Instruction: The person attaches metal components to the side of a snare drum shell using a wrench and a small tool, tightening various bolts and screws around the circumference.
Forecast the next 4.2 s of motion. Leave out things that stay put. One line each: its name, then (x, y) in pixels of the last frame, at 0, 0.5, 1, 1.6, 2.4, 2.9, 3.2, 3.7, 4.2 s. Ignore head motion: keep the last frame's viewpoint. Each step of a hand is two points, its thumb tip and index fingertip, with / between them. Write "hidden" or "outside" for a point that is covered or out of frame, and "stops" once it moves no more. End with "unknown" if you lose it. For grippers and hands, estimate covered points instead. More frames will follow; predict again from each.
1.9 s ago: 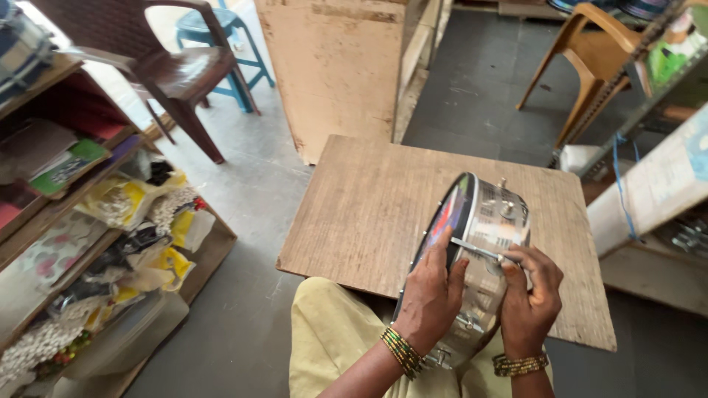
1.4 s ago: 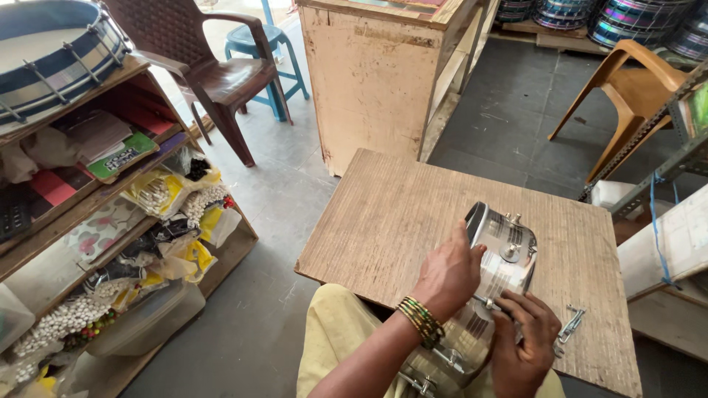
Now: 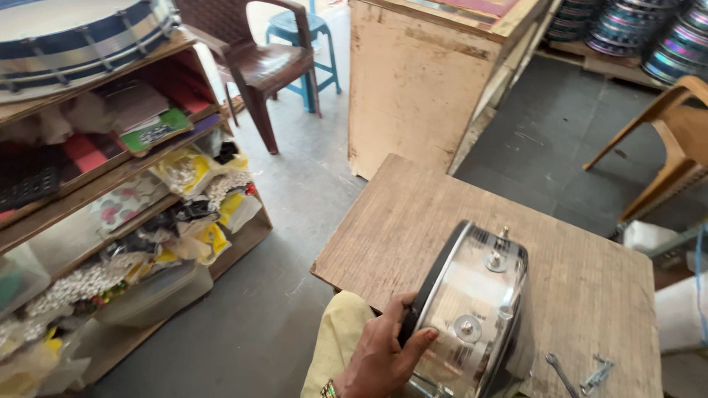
chrome snare drum: (470, 315) (505, 303) (514, 298) (505, 296) (512, 296) (520, 296) (520, 296) (507, 306) (505, 300)
metal hooked tension rod: hidden hidden hidden hidden (578, 383) (589, 388) (620, 347) (533, 260) (512, 262)
left hand: (433, 330)/(421, 298) (454, 321)/(450, 291) (475, 282)/(470, 264) (459, 283)/(451, 266) (464, 286)/(456, 268) (476, 285)/(472, 264) (492, 288)/(486, 264) stops
right hand: (464, 297)/(456, 300) (480, 315)/(473, 318) (591, 384)/(585, 378) (584, 388)/(582, 380) (592, 390)/(592, 388) outside/(603, 390) (634, 343)/(654, 320) (532, 264)/(529, 221) (517, 275)/(498, 234)

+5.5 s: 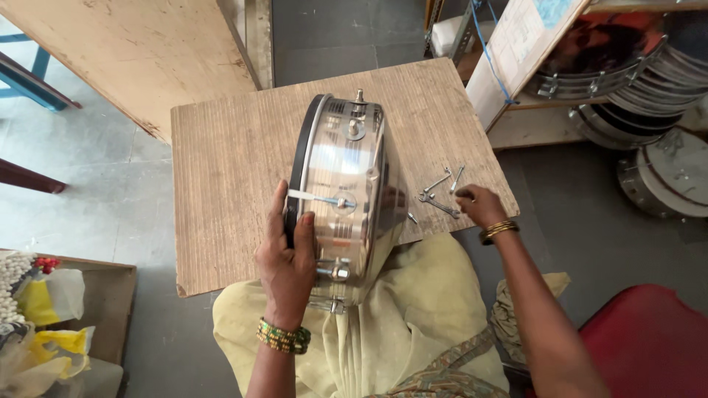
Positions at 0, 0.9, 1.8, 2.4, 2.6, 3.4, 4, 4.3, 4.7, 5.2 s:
chrome snare drum: (345, 199) (352, 195) (368, 204) (360, 205) stops
metal hooked tension rod: (322, 199) (333, 198) (384, 197) (379, 195) stops
small metal nut: hidden (435, 180) (422, 203) (419, 202) (419, 200) (416, 202) stops
left hand: (305, 216)/(280, 184) (317, 217)/(291, 184) (361, 212)/(332, 176) stops
right hand: (457, 199)/(457, 193) (435, 181)/(437, 174) (410, 209)/(416, 195) (413, 207)/(418, 194) (412, 207)/(416, 193) (412, 204)/(416, 195) (411, 203)/(414, 195) (403, 208)/(411, 194) stops

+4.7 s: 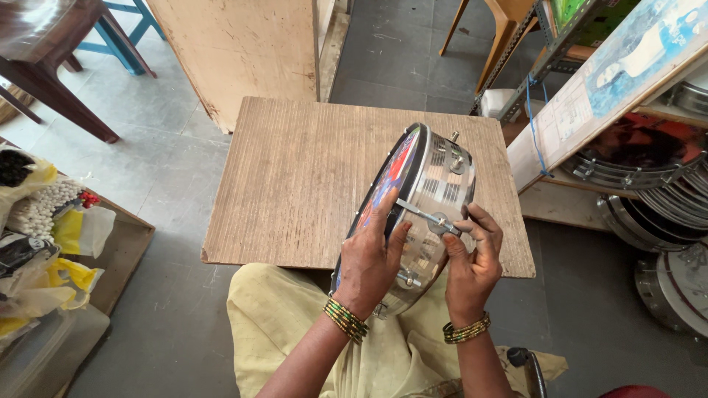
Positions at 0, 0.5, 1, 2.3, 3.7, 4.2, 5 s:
right hand: (445, 233)/(456, 223) (450, 232)/(457, 224) (454, 230)/(456, 221) (451, 232)/(456, 227) (449, 230)/(451, 219) (447, 230)/(450, 221) (461, 241)/(456, 216)

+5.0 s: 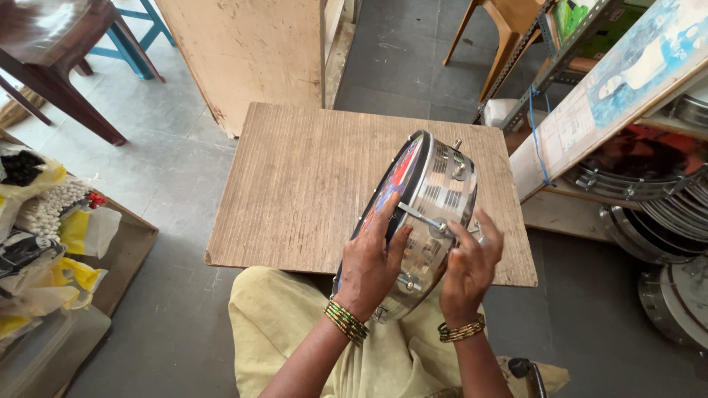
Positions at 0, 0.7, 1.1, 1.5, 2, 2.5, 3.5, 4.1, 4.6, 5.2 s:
chrome snare drum: (413, 222) (411, 223) (414, 222) (412, 222) (416, 225) (413, 230) (404, 234) stops
right hand: (462, 246)/(458, 221) (467, 255)/(461, 225) (466, 253)/(462, 228) (467, 259)/(464, 227) (449, 231)/(452, 225) (450, 232)/(461, 223) (447, 226)/(455, 230) (443, 226)/(448, 227) stops

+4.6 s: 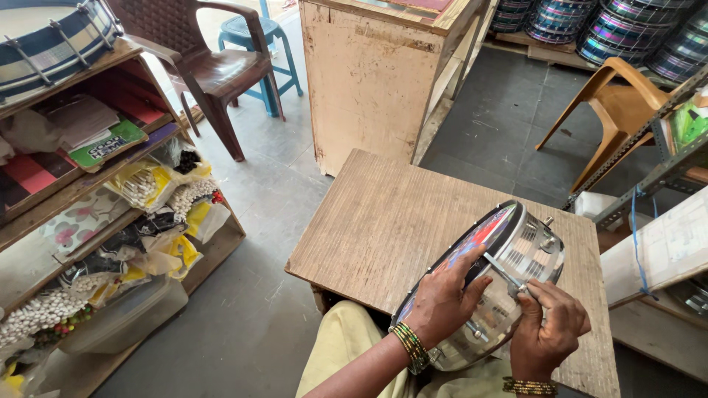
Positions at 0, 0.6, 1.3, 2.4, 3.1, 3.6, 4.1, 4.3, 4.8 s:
chrome snare drum: (487, 285) (485, 285) (496, 277) (485, 265) (481, 272) stops
metal hooked tension rod: (504, 273) (504, 275) (510, 269) (481, 251) (479, 254) (483, 254) stops
small metal nut: (521, 290) (521, 291) (527, 282) (501, 258) (499, 261) (502, 263) stops
left hand: (490, 280)/(482, 244) (488, 278)/(482, 244) (492, 275)/(491, 235) (465, 263)/(456, 221) (464, 268)/(448, 231) (466, 268)/(453, 232) (468, 267)/(456, 233) stops
right hand: (520, 289)/(529, 290) (520, 289)/(527, 290) (479, 337)/(496, 332) (479, 321)/(486, 315) (509, 301)/(517, 290) (502, 267)/(510, 259) (506, 268)/(511, 259) stops

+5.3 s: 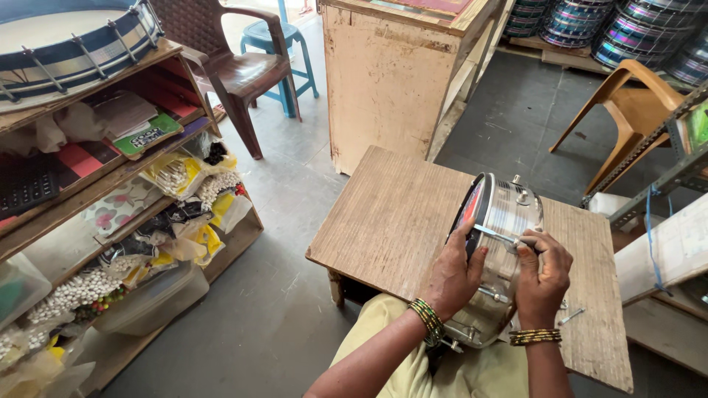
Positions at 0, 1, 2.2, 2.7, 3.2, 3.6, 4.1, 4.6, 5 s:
chrome snare drum: (493, 258) (479, 295) (496, 251) (503, 249) (499, 245) (504, 244) (488, 247) stops
metal hooked tension rod: (499, 235) (468, 328) (476, 305) (479, 304) (480, 295) (489, 290) stops
metal hooked tension rod: (571, 316) (571, 316) (571, 316) (584, 330) (588, 339) (616, 280) (541, 228) (531, 227) (528, 242)
small metal nut: (517, 242) (480, 334) (489, 312) (492, 312) (493, 301) (499, 295) stops
right hand: (519, 246)/(525, 242) (511, 340)/(498, 334) (522, 321)/(514, 318) (594, 331)/(591, 320) (593, 348)/(594, 346) (636, 295)/(646, 287) (551, 229)/(556, 211) (547, 216)/(548, 202) (550, 247)/(555, 242)

